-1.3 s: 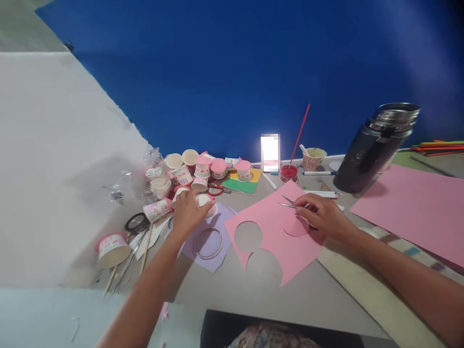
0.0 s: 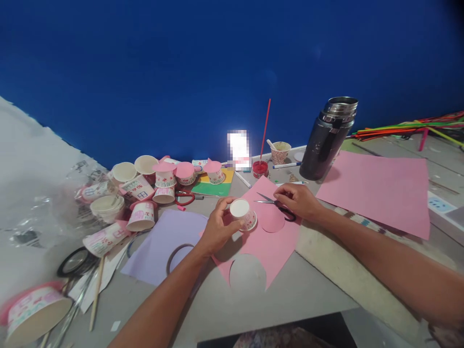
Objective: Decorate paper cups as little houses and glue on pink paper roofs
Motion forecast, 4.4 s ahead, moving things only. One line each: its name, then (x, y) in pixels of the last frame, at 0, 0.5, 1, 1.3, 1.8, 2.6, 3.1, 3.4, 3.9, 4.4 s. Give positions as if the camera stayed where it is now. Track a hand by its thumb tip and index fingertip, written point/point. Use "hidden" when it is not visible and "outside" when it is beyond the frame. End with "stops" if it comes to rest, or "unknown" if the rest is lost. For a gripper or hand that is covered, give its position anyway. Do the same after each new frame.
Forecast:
white paper cup with house drawings: (243, 215) (232, 214) (231, 213) (232, 213) (246, 216) (245, 215) (245, 215) (245, 215) (246, 217) (238, 206)
left hand: (245, 221)/(240, 203) (224, 212)/(228, 202) (224, 210)/(227, 201) (227, 209)/(229, 199) (244, 221)/(234, 197) (240, 226)/(224, 197) (243, 232)/(229, 201) (244, 232)/(232, 202) (243, 229)/(243, 205) (234, 205)/(235, 193)
right hand: (277, 195)/(278, 201) (277, 195)/(277, 200) (279, 191)/(279, 196) (296, 179)/(292, 181) (297, 197)/(299, 194) (300, 185)/(307, 176) (297, 184)/(300, 188) (284, 196)/(291, 206) (273, 198)/(275, 205) (273, 196)/(274, 204)

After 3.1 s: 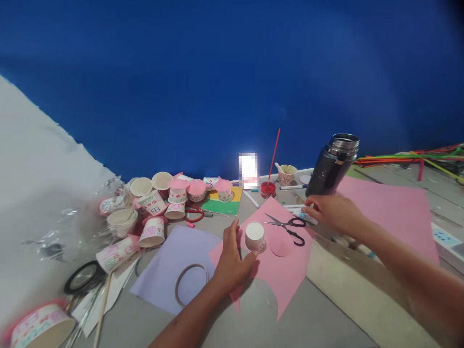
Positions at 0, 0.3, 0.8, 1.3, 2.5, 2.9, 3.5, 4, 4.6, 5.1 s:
white paper cup with house drawings: (255, 238) (255, 238) (257, 239) (252, 229) (269, 224) (266, 223) (251, 216) (250, 215) (256, 222) (256, 223)
left hand: (255, 255)/(241, 221) (256, 255)/(244, 223) (255, 252)/(253, 226) (249, 228)/(247, 215) (249, 227)/(256, 223) (256, 236)/(266, 241) (246, 223)/(247, 225) (245, 223)/(246, 225) (250, 228)/(251, 233) (249, 229)/(251, 234)
right hand: (306, 209)/(309, 212) (295, 221)/(301, 231) (284, 221)/(285, 229) (283, 219)/(284, 227) (274, 242)/(276, 209) (269, 241)/(275, 207) (298, 208)/(294, 208) (289, 220)/(288, 224) (297, 213)/(295, 216) (294, 214)/(293, 218)

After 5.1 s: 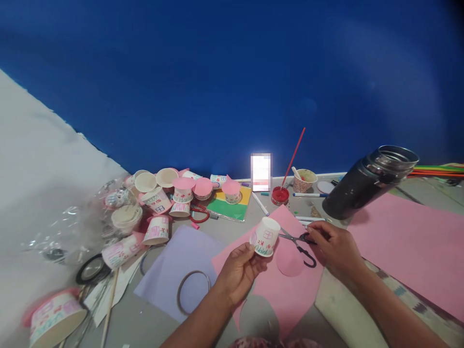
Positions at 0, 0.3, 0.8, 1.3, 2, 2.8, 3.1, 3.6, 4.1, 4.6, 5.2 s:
white paper cup with house drawings: (265, 237) (259, 231) (255, 228) (261, 232) (265, 248) (260, 246) (256, 242) (260, 249) (261, 250) (255, 249) (254, 247)
white and blue glue tube: hidden hidden hidden (322, 231) (296, 235) (298, 240) (293, 252) (293, 256) stops
left hand: (257, 245)/(259, 248) (252, 239)/(253, 241) (246, 233)/(244, 235) (251, 237)/(249, 241) (254, 240)/(249, 253) (249, 237)/(248, 241) (246, 237)/(243, 241) (247, 239)/(242, 252) (251, 243)/(245, 255) (246, 237)/(240, 245) (245, 236)/(241, 242)
right hand: (308, 229)/(306, 232) (315, 225)/(313, 230) (319, 216)/(318, 223) (325, 237)/(322, 233) (299, 237)/(292, 235) (300, 242)/(294, 239) (298, 254)/(288, 253) (292, 257)/(284, 253) stops

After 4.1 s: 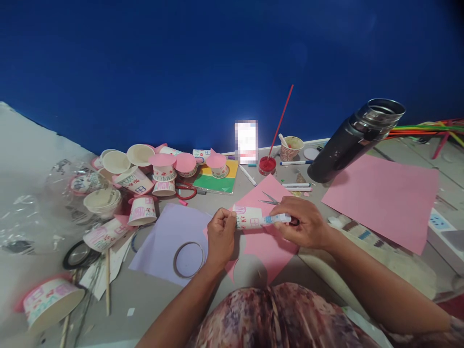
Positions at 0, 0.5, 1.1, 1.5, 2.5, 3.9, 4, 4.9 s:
white paper cup with house drawings: (247, 217) (242, 217) (241, 215) (242, 216) (252, 227) (244, 218) (246, 218) (243, 213)
white and blue glue tube: (278, 219) (275, 220) (276, 218) (274, 226) (283, 210) (280, 201) (280, 195) (277, 193)
left hand: (238, 212)/(233, 224) (232, 208)/(227, 216) (231, 207)/(228, 213) (232, 208)/(227, 216) (241, 211)/(234, 224) (234, 207)/(232, 211) (235, 206)/(234, 209) (228, 209)/(228, 205)
right hand: (278, 220)/(272, 219) (276, 221)/(270, 221) (278, 219)/(270, 219) (278, 227)/(268, 225) (284, 208)/(281, 210) (280, 203)/(278, 202) (282, 196)/(279, 192) (284, 195)/(280, 193)

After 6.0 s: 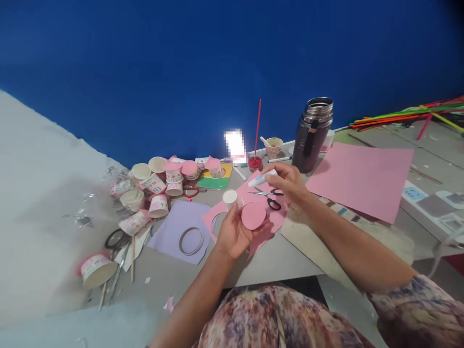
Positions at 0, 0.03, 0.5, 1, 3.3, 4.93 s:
pink paper circle roof: (253, 216) (252, 216) (239, 220) (239, 219) hidden hidden
white and blue glue tube: (262, 178) (259, 183) (243, 213) (239, 213) (236, 216) (235, 218)
left hand: (240, 200)/(252, 203) (237, 200)/(251, 203) (220, 212)/(239, 210) (230, 229)/(236, 213) unknown
right hand: (263, 178)/(263, 178) (261, 183)/(260, 182) (242, 216)/(240, 215) (241, 215)/(235, 213) (239, 218)/(234, 215) (238, 223)/(231, 219)

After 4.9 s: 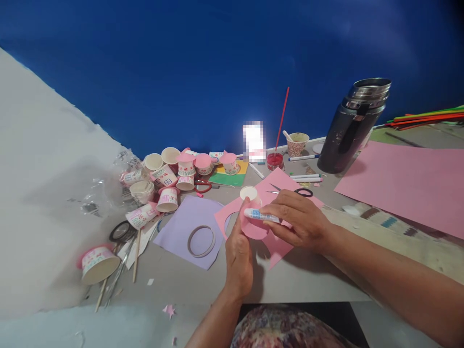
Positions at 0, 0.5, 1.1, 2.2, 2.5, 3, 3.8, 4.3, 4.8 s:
pink paper circle roof: hidden (251, 222) (252, 219) (250, 220) (250, 219) (252, 216) (234, 173) (249, 192) (249, 190)
white and blue glue tube: (262, 216) (253, 216) (256, 214) (257, 212) (255, 212) (253, 208) (276, 174) stops
right hand: (266, 222)/(257, 216) (266, 222)/(254, 218) (265, 220)/(253, 216) (263, 219)/(251, 211) (266, 217)/(256, 212) (267, 214)/(255, 213) (282, 176)/(282, 177) stops

